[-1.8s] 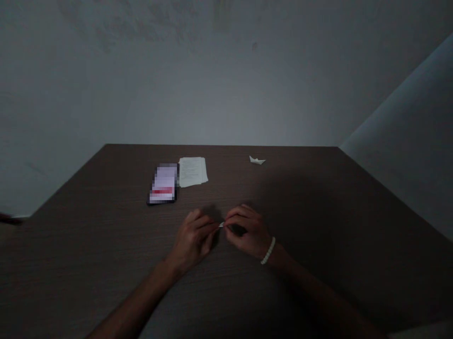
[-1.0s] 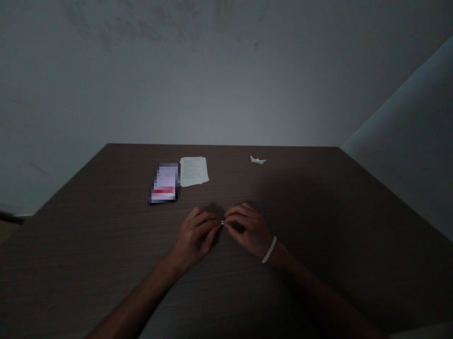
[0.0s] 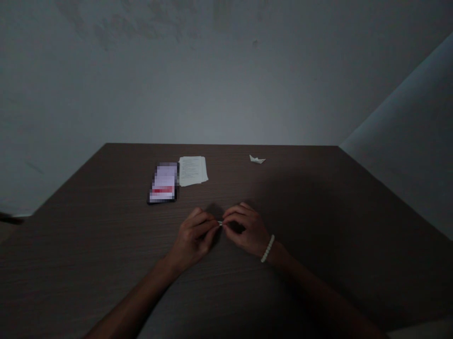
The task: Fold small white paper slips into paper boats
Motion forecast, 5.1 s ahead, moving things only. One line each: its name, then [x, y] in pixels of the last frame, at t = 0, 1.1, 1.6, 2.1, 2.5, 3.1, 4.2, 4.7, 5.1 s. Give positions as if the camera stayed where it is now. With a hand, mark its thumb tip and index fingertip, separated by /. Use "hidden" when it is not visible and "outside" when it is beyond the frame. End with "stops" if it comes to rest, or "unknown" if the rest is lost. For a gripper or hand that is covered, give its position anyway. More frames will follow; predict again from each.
left hand: [218, 226]/[223, 228] [220, 229]/[221, 229] [215, 225]/[216, 226] [219, 227]/[218, 230] [215, 222]/[215, 214] [217, 222]/[217, 216] [212, 223]/[218, 213] [218, 223]/[218, 222] [217, 222]/[220, 222]
right hand: [224, 225]/[223, 226] [224, 226]/[222, 228] [229, 221]/[227, 222] [228, 224]/[224, 225] [231, 222]/[226, 221] [222, 226]/[225, 220] [229, 219]/[223, 215] [227, 220]/[220, 218] [227, 221]/[219, 219]

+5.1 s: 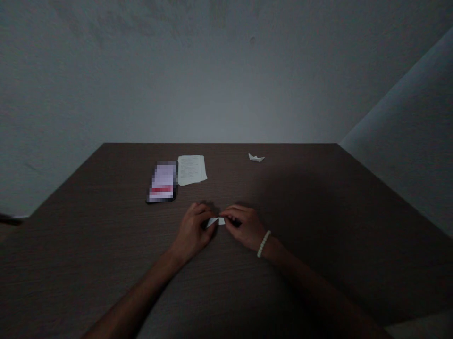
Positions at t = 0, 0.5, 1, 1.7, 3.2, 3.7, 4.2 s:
left hand: [216, 220]/[219, 220] [216, 220]/[220, 223] [215, 227]/[218, 229] [216, 229]/[220, 230] [217, 229]/[220, 233] [218, 227]/[221, 231] [217, 224]/[219, 229]
right hand: [226, 219]/[218, 218] [223, 219]/[220, 220] [223, 223]/[223, 225] [223, 225]/[223, 225] [220, 226]/[221, 229] [221, 225]/[224, 229] [227, 221]/[230, 226]

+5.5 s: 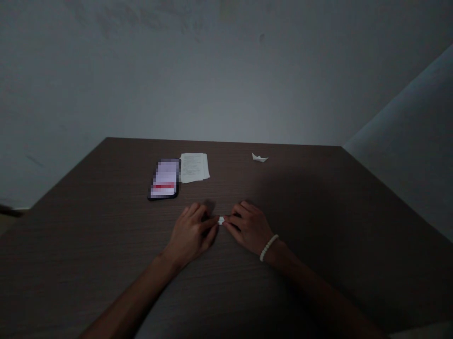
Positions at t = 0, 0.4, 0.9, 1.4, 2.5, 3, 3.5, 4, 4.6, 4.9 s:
small folded white paper slip: [221, 220] [221, 220] [221, 220] [221, 223] [220, 225] [221, 224] [222, 226] [221, 230] [223, 231] [225, 233]
left hand: [217, 225]/[220, 221] [217, 224]/[218, 222] [215, 223]/[214, 223] [216, 224]/[213, 225] [217, 224]/[217, 230] [214, 224]/[216, 227] [215, 229]/[222, 224] [219, 229]/[221, 229] [220, 231]/[226, 222] [222, 231]/[225, 227]

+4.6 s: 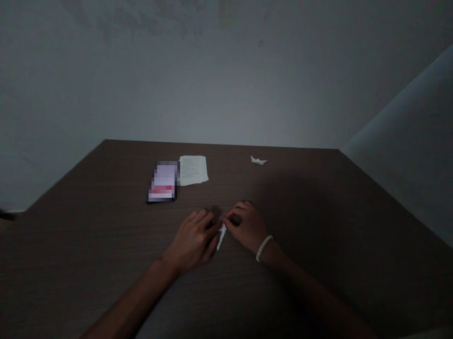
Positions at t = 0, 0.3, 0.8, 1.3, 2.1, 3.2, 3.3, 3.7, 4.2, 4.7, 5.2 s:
left hand: [218, 234]/[224, 225] [220, 234]/[223, 230] [220, 234]/[224, 227] [220, 234]/[225, 226] [218, 232]/[222, 231] [220, 243]/[214, 244] [222, 247]/[215, 242] [217, 237]/[218, 233] [216, 234]/[214, 237] [214, 234]/[218, 232] [214, 236]/[212, 241]
right hand: [225, 219]/[227, 222] [226, 218]/[227, 219] [231, 216]/[230, 219] [228, 215]/[231, 217] [234, 223]/[224, 223] [231, 224]/[225, 224] stops

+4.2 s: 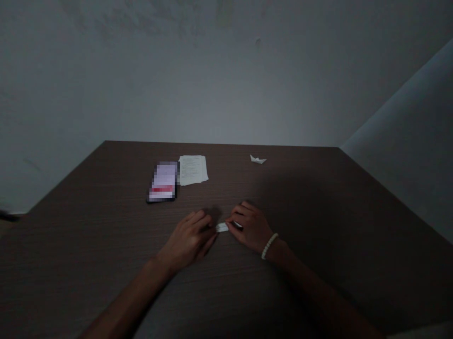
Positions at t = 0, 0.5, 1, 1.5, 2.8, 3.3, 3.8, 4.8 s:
left hand: [216, 233]/[215, 236] [214, 233]/[219, 231] [214, 235]/[212, 240] [217, 235]/[219, 233] [217, 230]/[221, 226] [216, 229]/[220, 226] [215, 228]/[217, 230] [215, 229]/[221, 225]

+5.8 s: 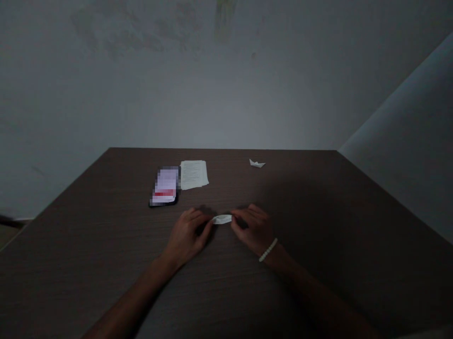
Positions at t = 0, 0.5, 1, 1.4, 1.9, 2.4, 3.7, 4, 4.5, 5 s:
small folded white paper slip: [222, 219] [220, 220] [219, 221] [219, 222] [219, 223] [219, 220] [219, 228] [219, 228] [219, 228] [216, 232]
left hand: [213, 223]/[215, 223] [209, 222]/[214, 215] [210, 221]/[208, 227] [211, 221]/[207, 228] [212, 222]/[206, 232] [210, 223]/[206, 231] [217, 222]/[215, 228] [215, 223]/[214, 232] [215, 224]/[212, 235] [214, 223]/[217, 214]
right hand: [234, 217]/[230, 215] [233, 218]/[227, 217] [231, 219]/[227, 219] [227, 220]/[229, 223] [227, 220]/[229, 227] [229, 219]/[229, 225] [223, 224]/[225, 229] [224, 223]/[226, 228] [224, 223]/[225, 228] [219, 229]/[221, 232]

